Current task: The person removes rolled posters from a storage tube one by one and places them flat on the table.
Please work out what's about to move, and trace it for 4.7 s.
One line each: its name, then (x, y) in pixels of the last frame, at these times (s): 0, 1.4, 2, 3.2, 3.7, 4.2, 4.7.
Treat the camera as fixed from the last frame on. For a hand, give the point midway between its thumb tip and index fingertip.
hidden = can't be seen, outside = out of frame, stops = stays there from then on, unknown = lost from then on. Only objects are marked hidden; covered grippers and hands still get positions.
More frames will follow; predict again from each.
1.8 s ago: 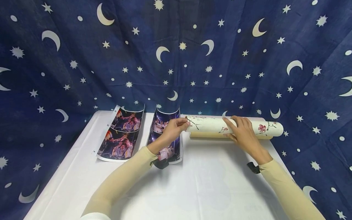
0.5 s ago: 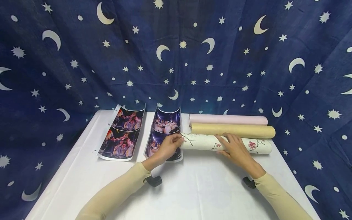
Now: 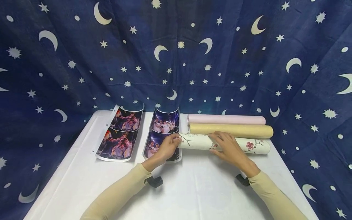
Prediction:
cream floral storage tube: (224, 144) (226, 144) (228, 143) (234, 142) (237, 141) (240, 142) (243, 142)
left hand: (182, 140) (175, 139) (169, 138) (158, 135) (154, 134) (146, 131) (141, 129)
right hand: (211, 144) (200, 142) (202, 141) (208, 141) (209, 141) (214, 141) (217, 140)

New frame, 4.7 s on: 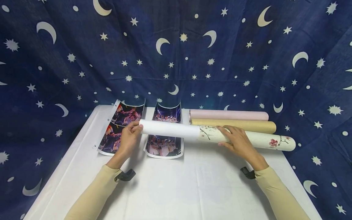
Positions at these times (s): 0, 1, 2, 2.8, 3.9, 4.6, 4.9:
cream floral storage tube: (246, 139) (253, 138) (238, 137) (235, 127) stops
World Champions poster: (174, 130) (164, 123) (153, 120) (156, 123) (184, 120) (199, 125) (193, 123)
yellow storage tube: (234, 124) (234, 124) (234, 124) (231, 115) stops
pink storage tube: (229, 115) (229, 115) (229, 115) (227, 106) stops
left hand: (142, 124) (126, 121) (114, 117) (117, 119) (147, 113) (162, 112) (153, 109)
right hand: (220, 136) (228, 132) (213, 136) (212, 123) (209, 127) (212, 130) (212, 130)

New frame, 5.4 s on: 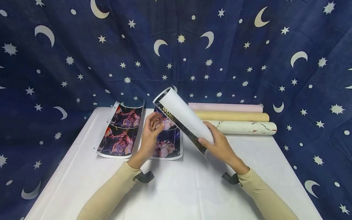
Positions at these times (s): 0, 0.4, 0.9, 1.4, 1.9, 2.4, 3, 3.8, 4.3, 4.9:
World Champions poster: (185, 122) (178, 120) (180, 124) (186, 125) (188, 128) (189, 128) (190, 130) (173, 107) (168, 100) (179, 105)
left hand: (161, 119) (179, 129) (173, 129) (166, 125) (166, 125) (167, 127) (167, 128) (154, 117) (153, 115) (161, 120)
right hand: (203, 131) (198, 132) (201, 131) (211, 128) (210, 131) (211, 132) (214, 133) (224, 123) (205, 127) (208, 123)

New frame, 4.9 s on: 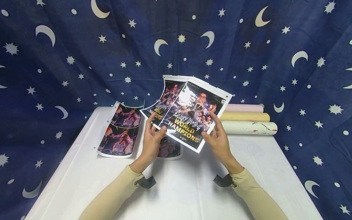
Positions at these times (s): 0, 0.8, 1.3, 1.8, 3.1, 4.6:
World Champions poster: (179, 105) (189, 123) (196, 136) (205, 140) (229, 150) (230, 151)
left hand: (161, 120) (150, 121) (163, 130) (173, 135) (202, 147) (208, 149)
right hand: (208, 123) (228, 131) (235, 137) (241, 141) (263, 152) (266, 144)

